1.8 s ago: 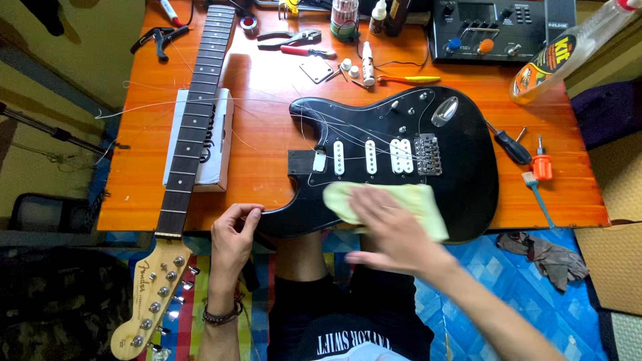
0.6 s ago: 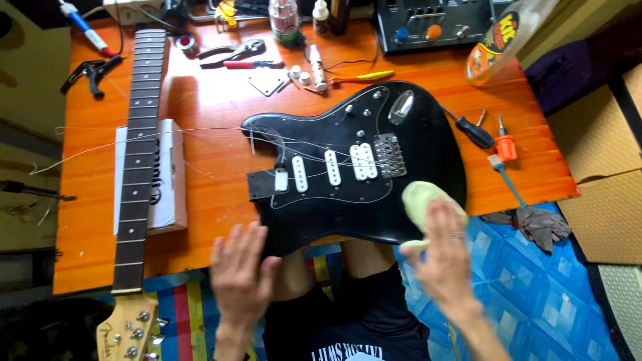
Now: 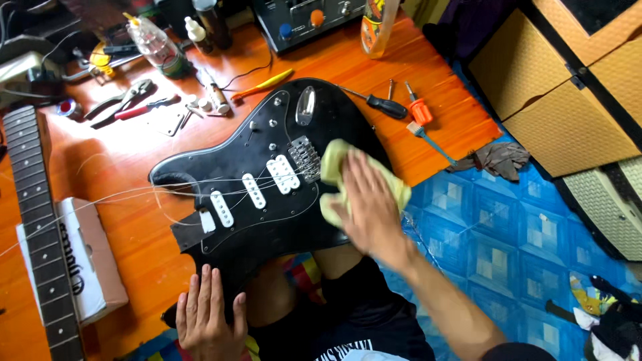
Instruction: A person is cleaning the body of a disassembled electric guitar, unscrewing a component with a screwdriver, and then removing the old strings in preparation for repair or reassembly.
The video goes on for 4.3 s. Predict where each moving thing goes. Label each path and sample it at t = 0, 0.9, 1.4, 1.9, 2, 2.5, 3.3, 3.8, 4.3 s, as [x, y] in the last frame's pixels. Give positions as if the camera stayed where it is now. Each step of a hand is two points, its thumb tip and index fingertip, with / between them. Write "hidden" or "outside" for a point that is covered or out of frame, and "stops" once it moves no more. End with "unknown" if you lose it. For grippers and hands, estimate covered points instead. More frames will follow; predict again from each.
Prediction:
pale yellow cloth: [356, 180] [348, 164] [348, 178] [344, 206] [347, 193] [350, 196] [337, 162] [324, 159] [336, 183]
right hand: [330, 202]/[344, 156] [330, 174]/[324, 142] [345, 202]/[326, 162] [352, 246]/[336, 196] [345, 215]/[335, 177] [341, 224]/[329, 186] [353, 162]/[345, 143] [325, 187]/[313, 165] [346, 211]/[329, 182]

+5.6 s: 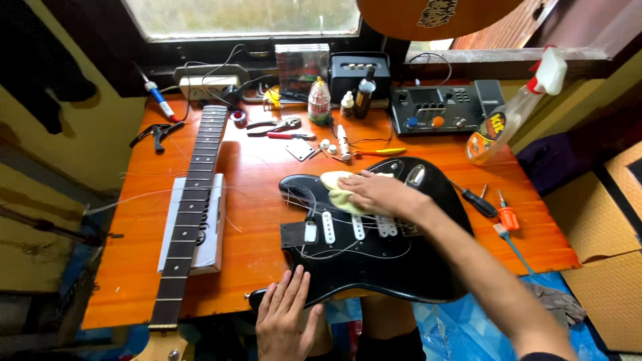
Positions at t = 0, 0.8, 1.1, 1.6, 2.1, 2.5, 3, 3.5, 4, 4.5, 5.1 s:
pale yellow cloth: [343, 191] [308, 194] [293, 192] [291, 196] [299, 194] [318, 172] [472, 163] [499, 243] [442, 243] [441, 193] [411, 171]
loose metal guitar string: hidden hidden hidden hidden hidden hidden [230, 186] [257, 191] [253, 196] [318, 307] [330, 300]
left hand: [319, 303]/[309, 272] [320, 306]/[308, 274] [318, 303]/[308, 273] [318, 304]/[306, 273] [318, 304]/[306, 272] [319, 302]/[306, 271] [295, 291]/[267, 259] [186, 216]/[169, 201] [188, 244]/[190, 227] [286, 277]/[289, 265] [293, 277]/[271, 253]
right hand: [346, 199]/[336, 184] [316, 198]/[294, 189] [282, 187]/[278, 181] [286, 192]/[293, 189] [292, 192]/[285, 180] [315, 157]/[321, 163] [481, 151]/[478, 154] [514, 231]/[508, 234] [451, 260]/[448, 232] [444, 200]/[441, 183] [417, 185]/[409, 168]

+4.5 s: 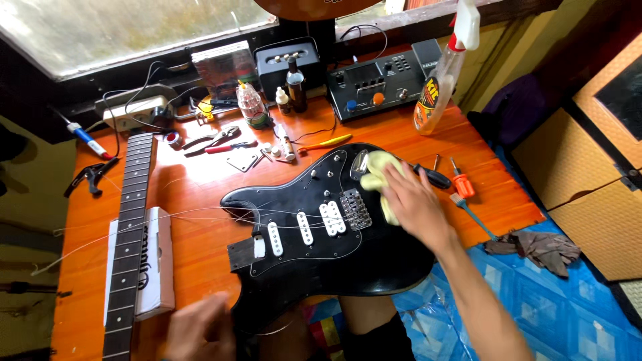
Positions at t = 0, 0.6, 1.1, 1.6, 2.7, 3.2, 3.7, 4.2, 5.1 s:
pale yellow cloth: [382, 178] [349, 162] [349, 156] [389, 174] [349, 160] [361, 163] [349, 159] [314, 171] [283, 184]
left hand: [226, 307]/[226, 294] [237, 303]/[208, 284] [242, 296]/[210, 275] [300, 176]/[312, 168] [321, 183]/[320, 163] [317, 183]/[312, 171] [302, 193]/[290, 182] [275, 205]/[261, 183] [275, 207]/[232, 177]
right hand: [384, 186]/[382, 167] [357, 175]/[348, 158] [354, 162]/[351, 158] [394, 178]/[391, 172] [349, 166]/[355, 165] [354, 150]/[355, 153] [334, 151]/[325, 160] [313, 167]/[305, 178] [284, 183]/[275, 194]

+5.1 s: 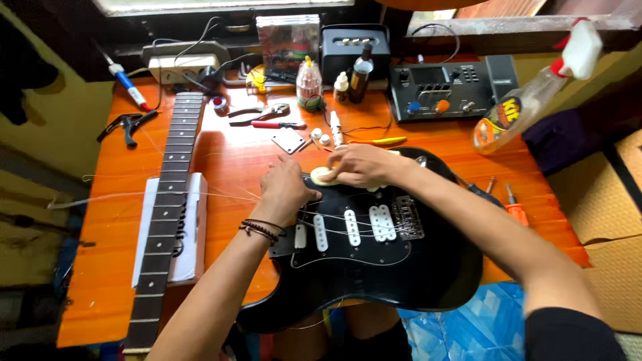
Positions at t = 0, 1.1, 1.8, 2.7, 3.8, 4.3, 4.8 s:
pale yellow cloth: [336, 175] [345, 178] [327, 182] [375, 160] [396, 163] [396, 172] [408, 178]
left hand: [320, 197]/[279, 156] [317, 195]/[268, 164] [317, 193]/[268, 163] [322, 196]/[291, 183] [320, 191]/[290, 164] stops
right hand: [339, 175]/[324, 184] [343, 180]/[330, 182] [302, 173]/[294, 175] [377, 161]/[370, 164] [367, 183]/[363, 182] [374, 193]/[360, 194] [378, 196]/[357, 189]

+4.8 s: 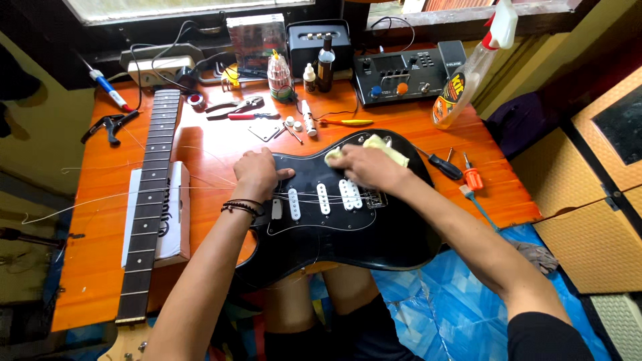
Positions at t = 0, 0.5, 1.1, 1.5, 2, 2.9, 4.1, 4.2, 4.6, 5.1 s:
pale yellow cloth: [371, 150] [367, 151] [368, 152] [373, 161] [405, 170] [415, 169] [417, 170] [418, 170] [424, 185] [405, 152]
left hand: [294, 172]/[263, 154] [294, 173]/[264, 154] [295, 174]/[264, 153] [295, 172]/[264, 156] [332, 161]/[341, 142] [335, 163]/[339, 157] [359, 164]/[358, 148] [358, 165]/[357, 150] [354, 161]/[360, 145] [353, 164]/[359, 146]
right hand: [346, 170]/[328, 165] [345, 169]/[325, 164] [350, 170]/[325, 164] [376, 152]/[351, 145] [415, 174]/[396, 149] [412, 177]/[398, 157] [410, 178]/[396, 163] [407, 179]/[394, 165] [409, 202]/[396, 190] [397, 175]/[384, 172]

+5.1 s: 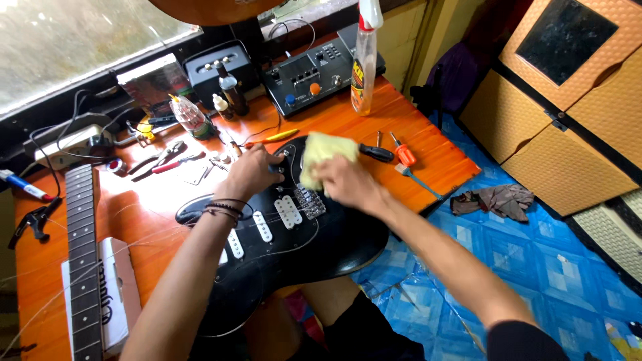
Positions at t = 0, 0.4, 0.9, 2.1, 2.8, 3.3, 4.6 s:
pale yellow cloth: [325, 156] [337, 223] [330, 237] [332, 169] [332, 230] [339, 259] [404, 264]
left hand: [283, 182]/[284, 162] [283, 181]/[283, 162] [282, 183]/[281, 161] [284, 181]/[284, 162] [280, 178]/[281, 155] [267, 167]/[270, 171] [387, 270]/[360, 211]
right hand: [324, 180]/[313, 181] [337, 224]/[332, 218] [339, 252]/[331, 219] [323, 163]/[329, 139] [327, 240]/[338, 207] [355, 272]/[345, 244] [419, 258]/[409, 248]

